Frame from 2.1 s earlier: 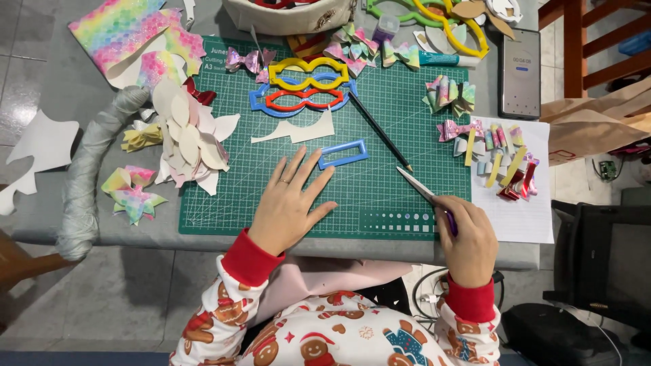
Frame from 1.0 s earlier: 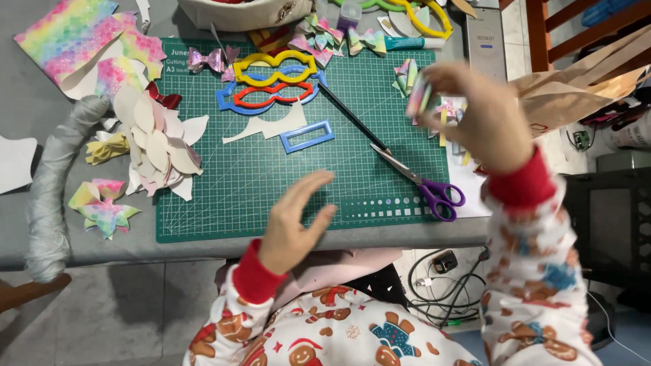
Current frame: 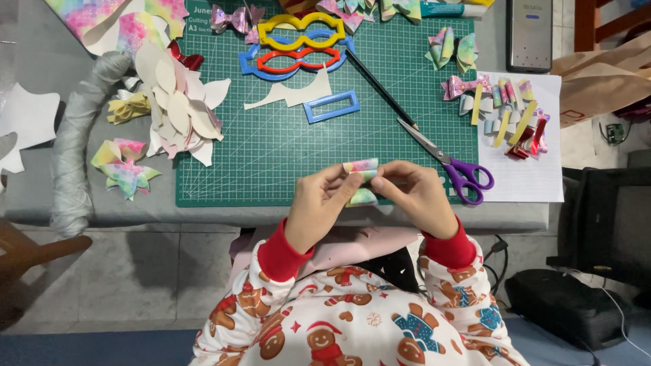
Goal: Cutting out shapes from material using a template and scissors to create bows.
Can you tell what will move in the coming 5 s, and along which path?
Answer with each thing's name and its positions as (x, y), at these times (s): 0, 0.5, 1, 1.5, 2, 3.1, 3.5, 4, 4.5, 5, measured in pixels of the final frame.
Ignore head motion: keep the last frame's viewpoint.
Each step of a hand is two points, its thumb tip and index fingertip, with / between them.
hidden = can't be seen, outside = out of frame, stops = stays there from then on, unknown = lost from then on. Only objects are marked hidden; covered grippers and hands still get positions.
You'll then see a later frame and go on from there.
pastel rainbow bow: (361, 182) (348, 173) (347, 164) (359, 171) (359, 178) (533, 175) (525, 181) stops
small black clip: (388, 164) (404, 154) (397, 103) stops
black pencil: (381, 88) (381, 88) (381, 88) (381, 88) (381, 88) (381, 88) (381, 88) (381, 88) (360, 84) (442, 185)
blue rectangular template: (332, 106) (332, 106) (332, 106) (332, 106) (332, 106) (332, 106) (332, 106) (332, 106) (332, 106) (378, 148)
white material scrap: (292, 95) (292, 95) (292, 95) (292, 95) (292, 95) (292, 95) (292, 95) (293, 96) (302, 98) (315, 153)
left hand: (365, 180)/(365, 169) (359, 191)/(350, 159) (358, 193)/(349, 163) (365, 209)/(355, 157) (368, 185)/(367, 169) (305, 207)/(306, 185) (298, 200)/(296, 176) (279, 109)/(271, 92) (287, 95)/(286, 103) (301, 153)/(303, 154)
right hand: (375, 183)/(375, 179) (414, 149)/(416, 148) (379, 156)/(387, 136) (364, 191)/(386, 166) (369, 198)/(392, 169) (549, 193)/(578, 170) (544, 186)/(560, 169) (389, 111)/(389, 93) (368, 89)/(366, 84) (392, 162)/(404, 136)

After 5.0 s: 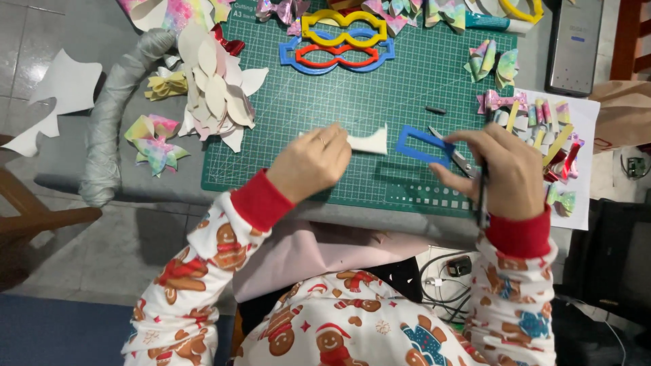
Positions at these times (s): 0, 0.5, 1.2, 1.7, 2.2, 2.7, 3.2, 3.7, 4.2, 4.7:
black pencil: (482, 193) (433, 207) (428, 202) (430, 199) (427, 194) (427, 194) (480, 216) (451, 220) (422, 206) (444, 210)
blue rectangular template: (425, 146) (386, 192) (379, 193) stops
white material scrap: (354, 142) (385, 189) (378, 186) stops
left hand: (341, 140)/(342, 142) (376, 209)/(370, 169) (375, 201)/(374, 175) (375, 202)/(373, 176) (374, 202)/(374, 175) (381, 195)/(374, 176) (378, 201)/(374, 185) (379, 200)/(376, 183) (372, 206)/(374, 184) (378, 201)/(374, 185)
right hand: (430, 163)/(448, 139) (400, 202)/(406, 182) (394, 203)/(396, 182) (396, 203)/(398, 182) (394, 201)/(396, 180) (396, 202)/(398, 179) (436, 204)/(464, 203) (410, 202)/(431, 206) (385, 201)/(402, 198) (408, 197)/(422, 195)

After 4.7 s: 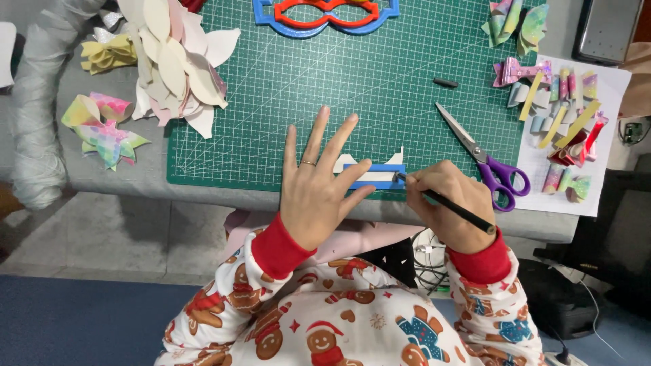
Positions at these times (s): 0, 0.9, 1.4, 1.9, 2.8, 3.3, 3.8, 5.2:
purple-handled scissors: (481, 158) (481, 158) (482, 158) (458, 180) (407, 237) (406, 233) (408, 231) (409, 237)
black pencil: (448, 204) (430, 93) stops
blue rectangular template: (374, 177) (376, 97) (366, 96) stops
white material scrap: (372, 176) (372, 176) (369, 176) (401, 191) (407, 180) (419, 183) stops
left hand: (371, 188)/(367, 171) (368, 119)/(362, 89) (348, 170)/(348, 156) (396, 182)/(390, 173) (399, 191)/(391, 188) (406, 198)/(398, 200) (408, 200)/(400, 202) (412, 205)/(403, 205)
right hand: (404, 183)/(422, 183) (507, 203)/(512, 176) (500, 194)/(519, 159) (409, 204)/(415, 198) (381, 287)/(384, 254) (376, 278)/(385, 252) (377, 273)/(386, 252) (379, 273)/(390, 260)

